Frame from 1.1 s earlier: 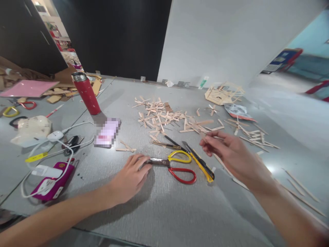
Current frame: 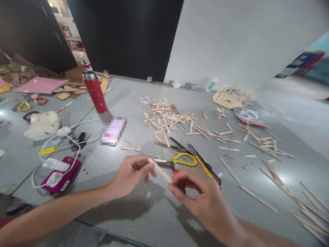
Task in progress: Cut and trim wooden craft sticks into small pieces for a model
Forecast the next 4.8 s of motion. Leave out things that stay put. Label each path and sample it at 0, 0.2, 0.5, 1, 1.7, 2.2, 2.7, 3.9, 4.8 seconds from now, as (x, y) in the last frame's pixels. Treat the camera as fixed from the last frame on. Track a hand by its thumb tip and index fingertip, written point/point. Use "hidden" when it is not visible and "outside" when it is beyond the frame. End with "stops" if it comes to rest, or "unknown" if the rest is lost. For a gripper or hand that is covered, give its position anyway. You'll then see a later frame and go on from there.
flat wooden craft stick: (160, 171) (155, 171) (153, 163) (158, 171) (159, 167) (160, 173) (128, 175) (158, 181) (158, 174)
scissors with red and yellow handles: (173, 165) (173, 165) (173, 165) (173, 165) (173, 165) (173, 165) (173, 165) (170, 164) (202, 160)
dark pen-like tool: (209, 167) (209, 167) (209, 167) (209, 167) (209, 167) (209, 167) (209, 167) (209, 167) (237, 160)
left hand: (157, 163)/(155, 172) (155, 161)/(154, 172) (159, 167)/(156, 175) (160, 178)/(161, 173) (152, 167)/(151, 165) (131, 162)/(128, 170) (120, 172)/(122, 180) (147, 174)/(152, 180) (149, 171)/(148, 174)
right hand: (169, 185)/(172, 190) (161, 192)/(158, 189) (163, 191)/(150, 181) (175, 170)/(168, 166) (170, 170)/(166, 168) (173, 173)/(169, 175) (237, 172)/(236, 179) (173, 174)/(168, 164) (201, 158)/(196, 151)

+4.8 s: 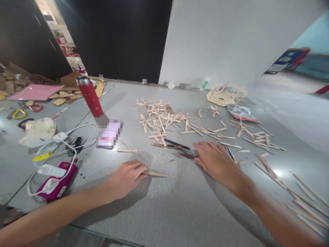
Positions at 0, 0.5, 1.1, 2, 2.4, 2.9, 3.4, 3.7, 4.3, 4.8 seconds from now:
flat wooden craft stick: (155, 174) (154, 172) (153, 168) (149, 164) stops
scissors with red and yellow handles: (198, 158) (205, 164) stops
dark pen-like tool: (231, 155) (234, 165) stops
slim black craft knife: (176, 144) (176, 144) (176, 144) (177, 163) (171, 156) (170, 159) (169, 158) (169, 158) (179, 143) (170, 158)
brass-colored craft knife: (170, 146) (166, 152) (195, 135) (198, 130) stops
left hand: (146, 171)/(145, 174) (145, 171)/(146, 172) (146, 168)/(144, 172) (152, 181)/(150, 178) (147, 184)/(148, 173) (145, 187)/(148, 173) (149, 188)/(148, 172) stops
right hand: (197, 156)/(192, 149) (179, 151)/(174, 151) (198, 138)/(194, 138) (153, 165)/(160, 166) (148, 158)/(158, 164) (150, 158)/(159, 168) (150, 158)/(159, 168) (150, 158)/(159, 168) (159, 141)/(167, 153) (151, 158)/(159, 168)

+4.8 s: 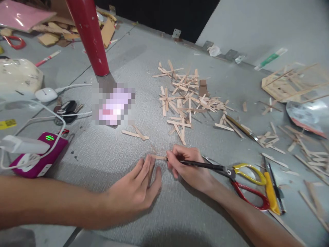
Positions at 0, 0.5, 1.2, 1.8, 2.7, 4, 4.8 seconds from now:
slim black craft knife: (196, 163) (196, 163) (217, 160) (192, 164) stops
right hand: (166, 153)/(174, 169) (165, 152)/(174, 168) (176, 145)/(185, 164) (164, 152)/(173, 169) stops

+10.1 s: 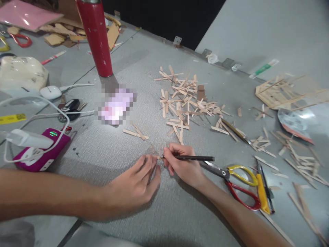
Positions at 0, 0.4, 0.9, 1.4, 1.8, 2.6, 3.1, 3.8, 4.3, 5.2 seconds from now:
flat wooden craft stick: (159, 158) (159, 158) (160, 158) (159, 158) (159, 157) (159, 157) (158, 157) (160, 156) (156, 151) (152, 151)
slim black craft knife: (189, 158) (187, 160) (189, 158) (185, 158) (185, 158) (185, 158) (185, 159) (193, 158) (171, 169) (179, 170)
left hand: (150, 182)/(157, 169) (151, 181)/(157, 169) (151, 182)/(157, 168) (150, 181)/(157, 168) (150, 179)/(158, 168) (149, 179)/(157, 168) (150, 180)/(157, 168) (155, 181)/(158, 167) (156, 181)/(154, 162) (156, 180)/(162, 167)
right hand: (160, 148)/(170, 164) (160, 150)/(170, 166) (162, 149)/(170, 165) (159, 148)/(167, 163) (160, 149)/(168, 164) (159, 150)/(169, 164) (159, 152)/(171, 166) (166, 147)/(167, 154) (159, 150)/(157, 152) unknown

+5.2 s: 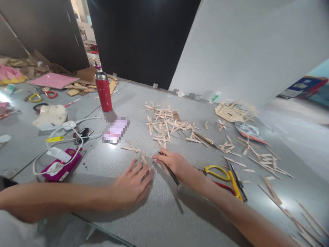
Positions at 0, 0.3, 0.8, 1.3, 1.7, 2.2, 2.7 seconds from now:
flat wooden craft stick: (144, 159) (150, 164) stops
slim black craft knife: (166, 173) (168, 173) (179, 156) (170, 162) stops
left hand: (149, 183)/(153, 171) (149, 181)/(147, 169) (147, 183)/(150, 173) (149, 183)/(149, 171) (149, 185)/(148, 170) (145, 183)/(147, 175) (147, 186)/(147, 175)

